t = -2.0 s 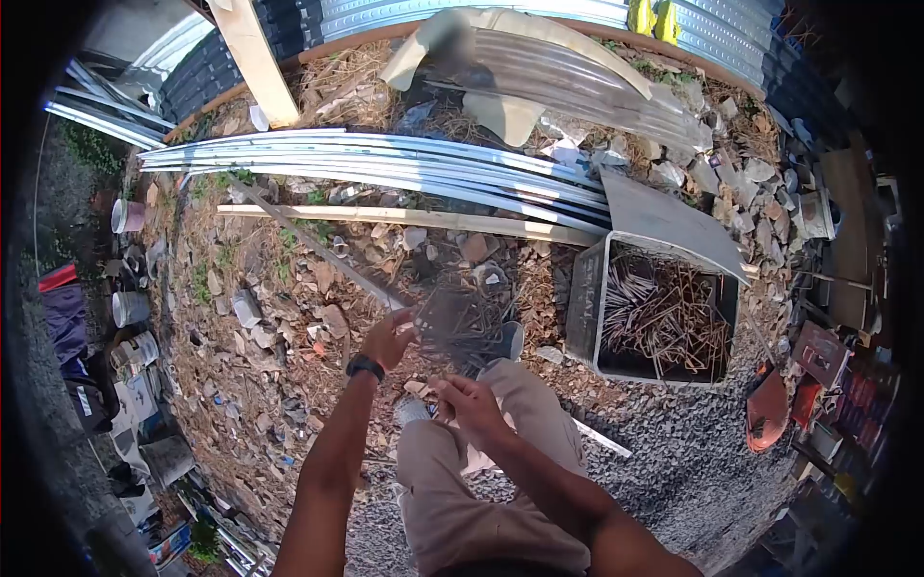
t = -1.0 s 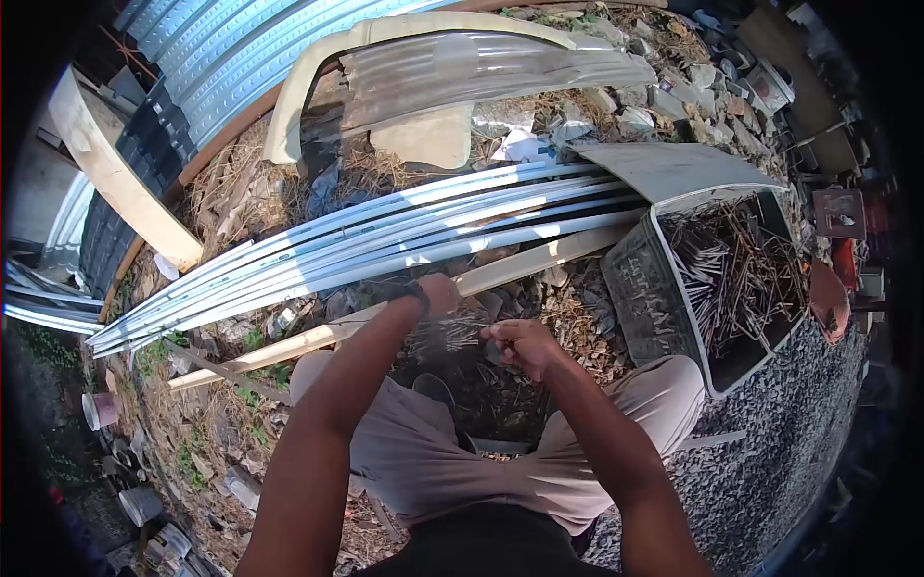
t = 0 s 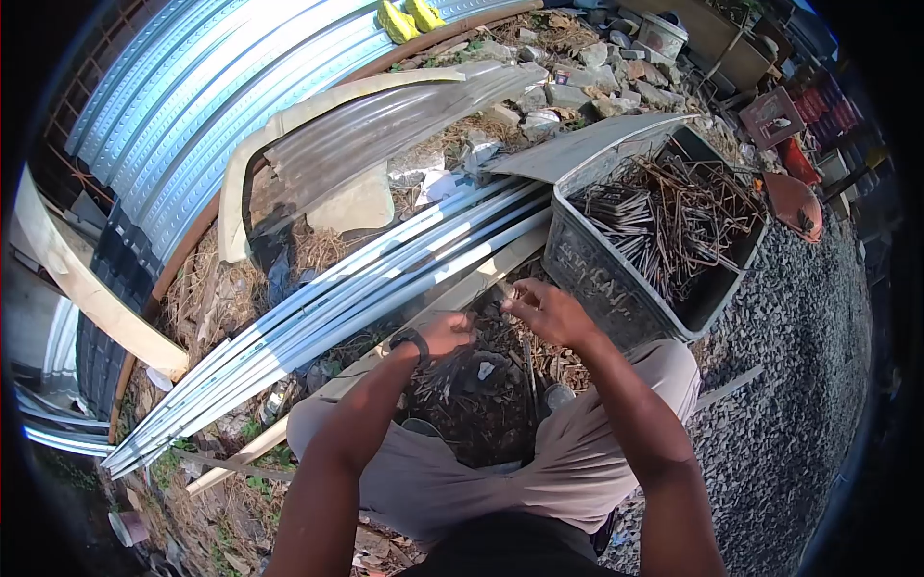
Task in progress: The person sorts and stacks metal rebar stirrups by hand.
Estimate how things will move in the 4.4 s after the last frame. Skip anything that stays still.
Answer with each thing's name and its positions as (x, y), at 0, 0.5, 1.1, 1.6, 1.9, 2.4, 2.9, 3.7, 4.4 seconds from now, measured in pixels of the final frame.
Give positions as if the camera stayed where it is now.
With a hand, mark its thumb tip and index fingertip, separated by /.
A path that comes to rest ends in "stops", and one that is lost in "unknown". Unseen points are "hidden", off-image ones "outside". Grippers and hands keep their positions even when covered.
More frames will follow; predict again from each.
thin tie wire: (494, 300) (500, 322) (499, 328) (478, 336) (487, 320) (499, 313) (480, 352) (479, 315) (513, 334)
left hand: (470, 337)/(467, 333) (478, 338)/(488, 332) (476, 334)/(477, 331) (476, 319)/(477, 316) (482, 337)/(481, 332) (477, 330)/(472, 327) (481, 334)/(468, 334) (485, 336)/(481, 326) (471, 329)/(474, 328)
right hand: (511, 306)/(522, 292) (509, 327)/(517, 328) (504, 335)/(512, 339) (484, 333)/(477, 350) (494, 308)/(486, 323) (515, 303)/(509, 315) (488, 364)/(493, 370) (492, 333)/(491, 329) (535, 346)/(536, 344)

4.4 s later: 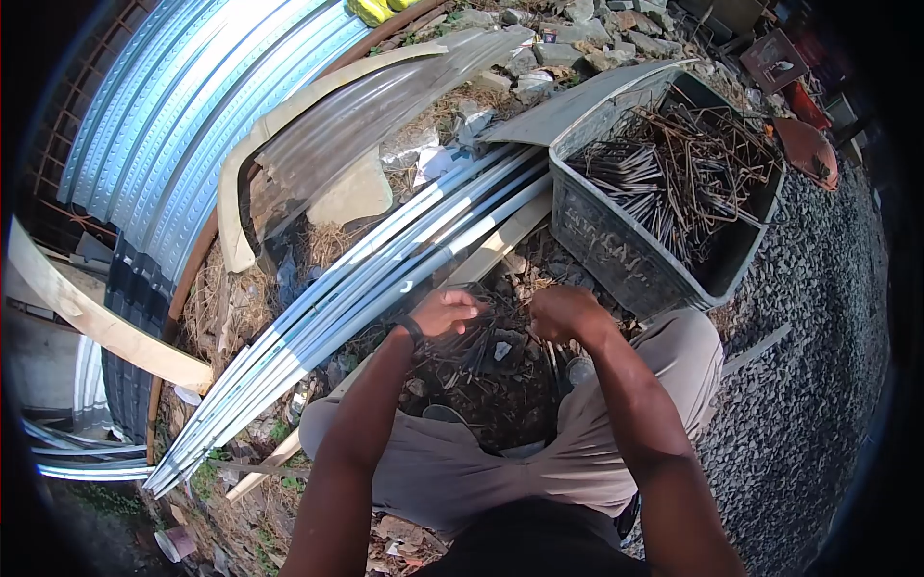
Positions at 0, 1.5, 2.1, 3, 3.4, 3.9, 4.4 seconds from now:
bundle of rebar stirrups: (462, 339) (475, 331) (475, 313) (469, 323) (457, 320) (437, 257) (456, 289)
thin tie wire: (520, 314) (538, 294) (519, 260) (617, 251) (742, 337) (723, 397) hidden
left hand: (476, 312)/(480, 310) (481, 307)/(479, 311) (468, 318)/(466, 322) (478, 305)/(468, 315) (474, 301)/(461, 314) (457, 244)/(456, 268) (472, 278)/(473, 307)
right hand: (544, 326)/(546, 322) (557, 295)/(558, 292) (533, 251)/(543, 259) (634, 242)/(641, 250) (754, 325)/(746, 338) (734, 394)/(729, 406) (687, 356)/(677, 356)

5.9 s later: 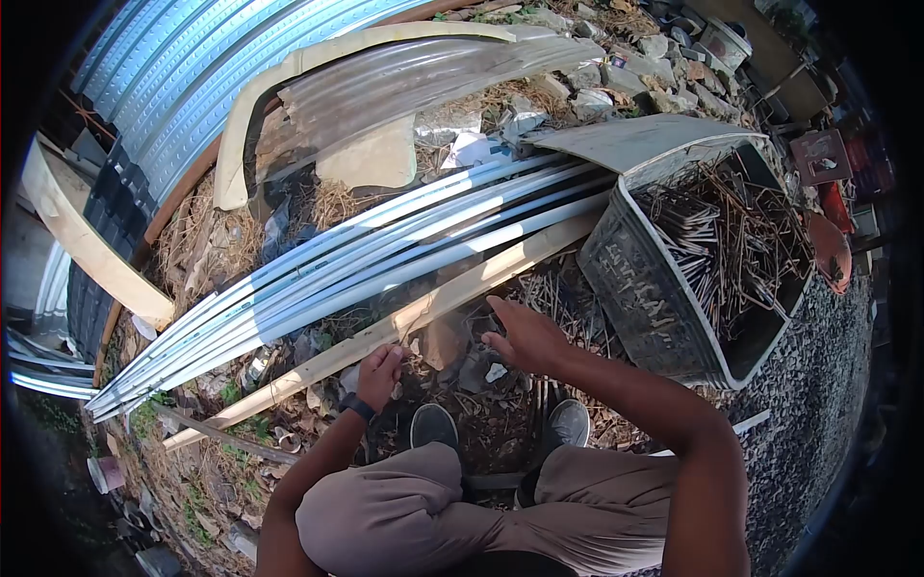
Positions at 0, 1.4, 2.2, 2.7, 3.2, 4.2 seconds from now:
bundle of rebar stirrups: (411, 332) (448, 369) (416, 372) (406, 358) (423, 355) (428, 354)
left hand: (400, 351)/(408, 356) (456, 382)/(464, 361) (411, 378)/(425, 384) (398, 368)/(408, 372) (427, 362)/(434, 360) (426, 351)/(432, 357)
right hand: (486, 340)/(495, 297) (450, 404)/(457, 376) (481, 366)/(499, 343) (473, 354)/(472, 366) (493, 317)/(496, 335) (488, 341)/(486, 338)

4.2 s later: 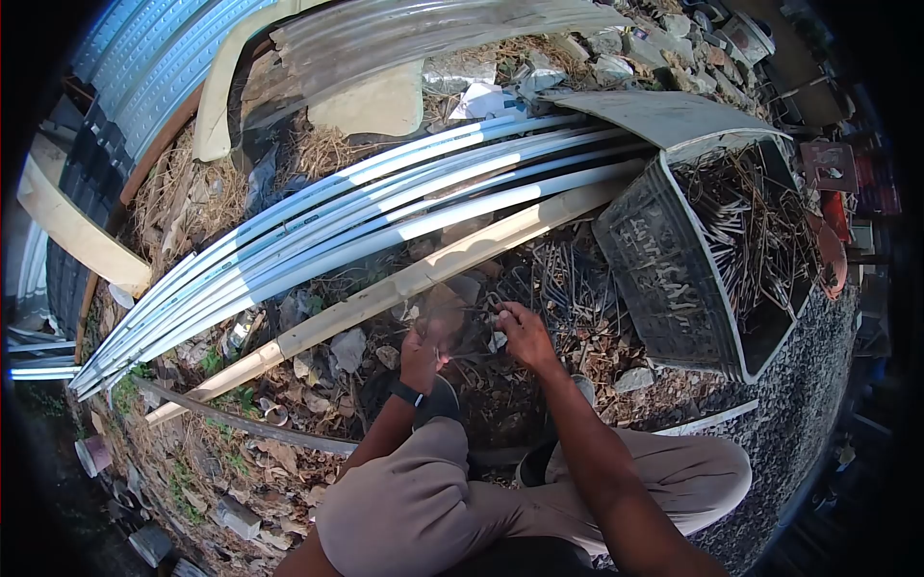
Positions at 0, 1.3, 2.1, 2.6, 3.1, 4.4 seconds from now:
bundle of rebar stirrups: (436, 325) (431, 306) (440, 318) (443, 322) (445, 327) (457, 354)
left hand: (435, 321)/(440, 327) (424, 322)/(430, 313) (458, 343)/(449, 338) (441, 333)/(451, 327) (452, 335)/(464, 319) (474, 376)/(475, 353)
right hand: (503, 312)/(498, 308) (519, 294)/(503, 298) (482, 318)/(483, 307) (477, 319)/(487, 291) (490, 306)/(485, 297) (487, 362)/(482, 335)

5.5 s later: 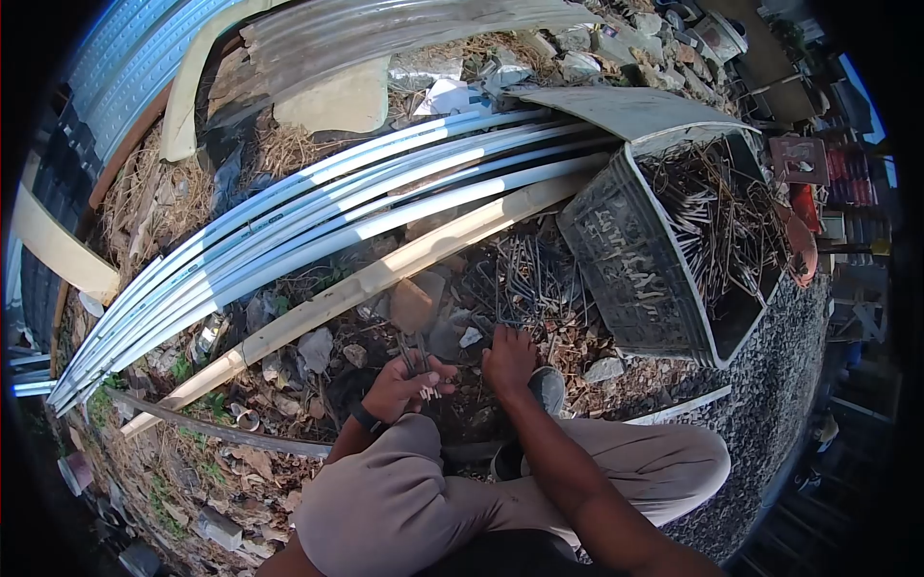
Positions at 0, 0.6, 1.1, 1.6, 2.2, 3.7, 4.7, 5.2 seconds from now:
bundle of rebar stirrups: (420, 361) (433, 363) (428, 350) (429, 350) (421, 356) (415, 373) (386, 364) (402, 359)
loose bunch of rebar stirrups: (530, 283) (510, 298) (493, 292) (500, 315) (563, 242) (418, 367) (435, 338) (410, 348)
left hand: (436, 377)/(436, 367) (447, 369)/(448, 359) (443, 367)/(447, 360) (448, 369)/(451, 363) (442, 368)/(444, 368) (429, 388)/(429, 356) (393, 378)/(396, 372) (407, 386)/(410, 383)
right hand: (488, 351)/(501, 330) (517, 336)/(525, 333) (514, 350)/(524, 348) (504, 367)/(508, 371) (572, 255)/(568, 266) (443, 382)/(446, 375) (491, 329)/(479, 333) (491, 322)/(477, 327)

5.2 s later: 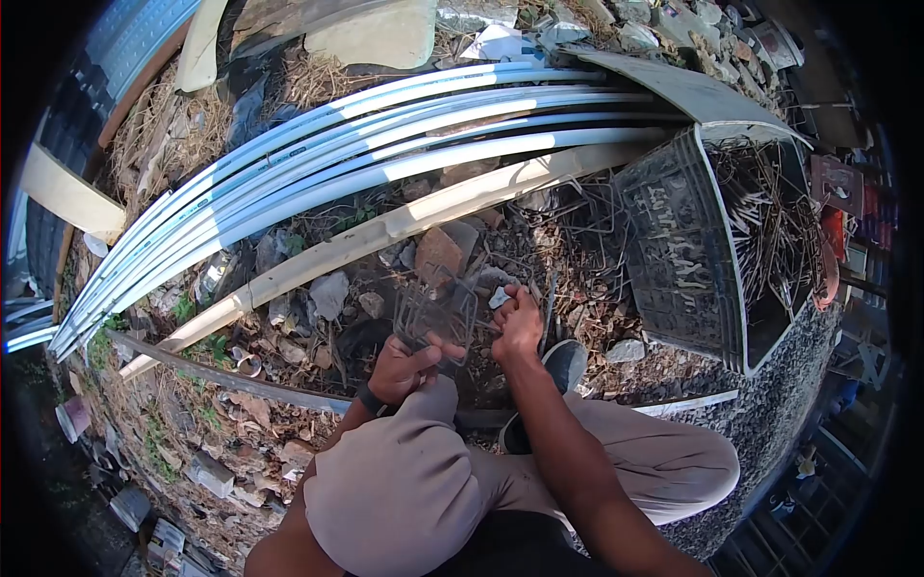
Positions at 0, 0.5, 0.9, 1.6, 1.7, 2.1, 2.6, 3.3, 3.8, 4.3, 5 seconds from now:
bundle of rebar stirrups: (429, 317) (399, 291) (426, 318) (438, 333) (438, 332) (435, 324) (434, 323) (433, 326) (444, 326) (443, 322) (438, 318)
single rebar stirrup: hidden hidden (564, 207) (550, 207) (548, 207) (505, 280) (464, 306) (483, 301) (461, 318) hidden hidden
single rebar stirrup: (586, 219) (586, 219) (586, 219) (586, 219) (586, 219) (586, 219) (586, 219) (586, 219) (586, 219) (586, 219) (488, 287)
left hand: (432, 349)/(435, 344) (388, 310)/(394, 290) (446, 344)/(452, 312) (437, 353)/(445, 327) (438, 358)/(447, 326) (446, 349)/(453, 310) (454, 352)/(462, 325) (433, 352)/(444, 318) (450, 350)/(457, 334) (460, 345)/(462, 332) (448, 327)/(452, 320)
right hand: (526, 286)/(510, 289) (503, 316)/(495, 320) (492, 298)/(484, 292) (568, 197)/(575, 176) (560, 207)/(561, 193) (526, 278)/(525, 286) (486, 321)/(481, 322) (512, 320)/(511, 320) (473, 342)/(472, 324) (603, 206)/(617, 198) (516, 299)/(521, 284)

